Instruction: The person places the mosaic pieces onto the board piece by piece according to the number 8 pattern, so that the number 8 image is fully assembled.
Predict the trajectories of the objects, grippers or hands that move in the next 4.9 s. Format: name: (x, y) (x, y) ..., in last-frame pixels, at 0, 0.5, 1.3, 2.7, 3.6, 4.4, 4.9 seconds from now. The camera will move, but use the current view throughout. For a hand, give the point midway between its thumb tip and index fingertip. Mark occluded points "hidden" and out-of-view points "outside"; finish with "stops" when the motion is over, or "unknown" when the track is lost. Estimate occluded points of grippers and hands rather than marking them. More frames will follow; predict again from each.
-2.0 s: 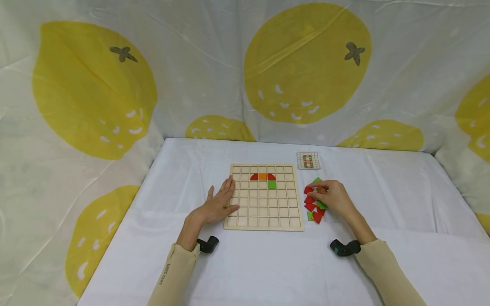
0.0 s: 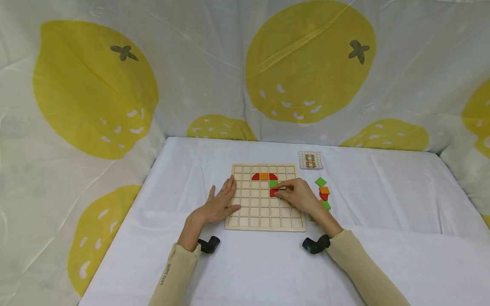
orange square tile: (325, 190) (325, 190) (324, 190) (318, 189) (269, 193) (265, 193) (264, 192)
right hand: (266, 192) (275, 191) (316, 191) (313, 191) (263, 194) (260, 193) (259, 194)

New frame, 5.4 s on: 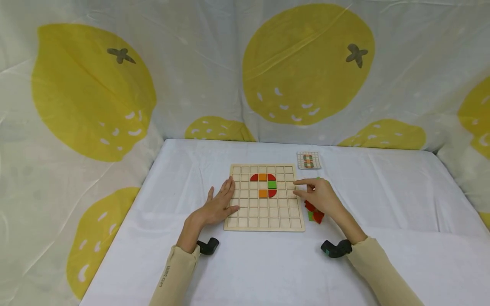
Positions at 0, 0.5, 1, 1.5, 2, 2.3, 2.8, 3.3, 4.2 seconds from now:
red quarter-circle tile: (320, 196) (320, 196) (320, 195) (315, 193) (312, 193) (312, 193) (311, 192) (285, 195) (255, 196)
right hand: (286, 189) (309, 192) (313, 196) (309, 195) (310, 195) (310, 194) (308, 194) (280, 196) (249, 196)

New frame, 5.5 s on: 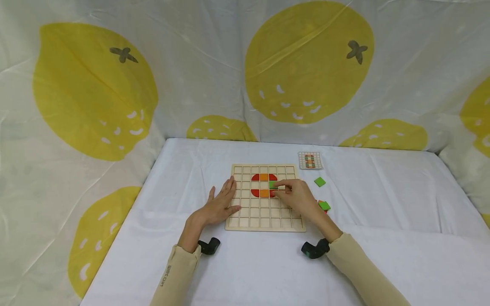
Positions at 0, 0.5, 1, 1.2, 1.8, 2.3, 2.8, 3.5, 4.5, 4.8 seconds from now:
green square tile: (320, 181) (320, 181) (320, 182) (320, 181) (316, 185) (308, 183) (275, 184) (258, 185) stops
right hand: (265, 191) (303, 186) (314, 184) (314, 184) (312, 188) (303, 186) (269, 185) (252, 184) (249, 185) (260, 186)

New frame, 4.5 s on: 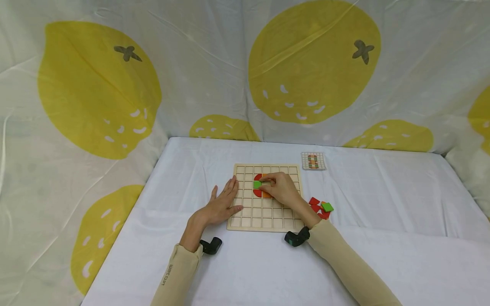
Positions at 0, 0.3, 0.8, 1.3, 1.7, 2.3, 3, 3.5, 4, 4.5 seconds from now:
right hand: (252, 185) (262, 186) (299, 193) (317, 200) (308, 204) (303, 203) (301, 201) (300, 202) (302, 201) (305, 200)

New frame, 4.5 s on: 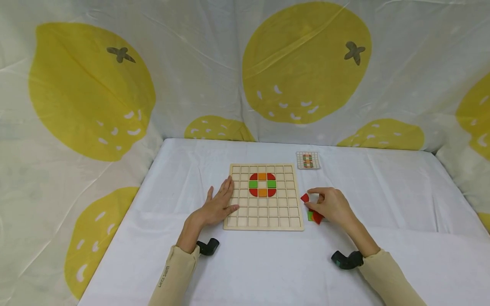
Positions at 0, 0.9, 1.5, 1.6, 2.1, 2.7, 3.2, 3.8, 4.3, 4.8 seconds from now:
red quarter-circle tile: (305, 198) (295, 197) (274, 202) stops
green square tile: (323, 205) (323, 205) (323, 205) (323, 205) (323, 205) (323, 205) (323, 205) (322, 207) (320, 209) (315, 212)
right hand: (300, 199) (287, 200) (266, 204) (266, 204) (265, 204) (266, 202) (310, 200) (317, 205) (318, 205) (315, 202)

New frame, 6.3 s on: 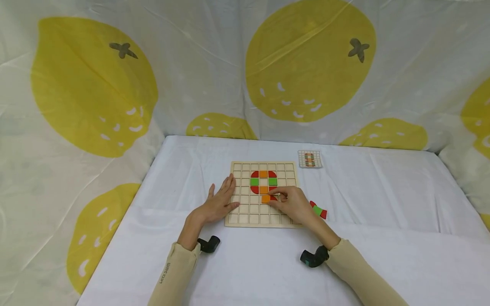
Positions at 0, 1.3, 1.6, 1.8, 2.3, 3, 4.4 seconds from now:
right hand: (260, 200) (302, 201) (310, 206) (309, 207) (304, 208) (304, 208) (309, 200)

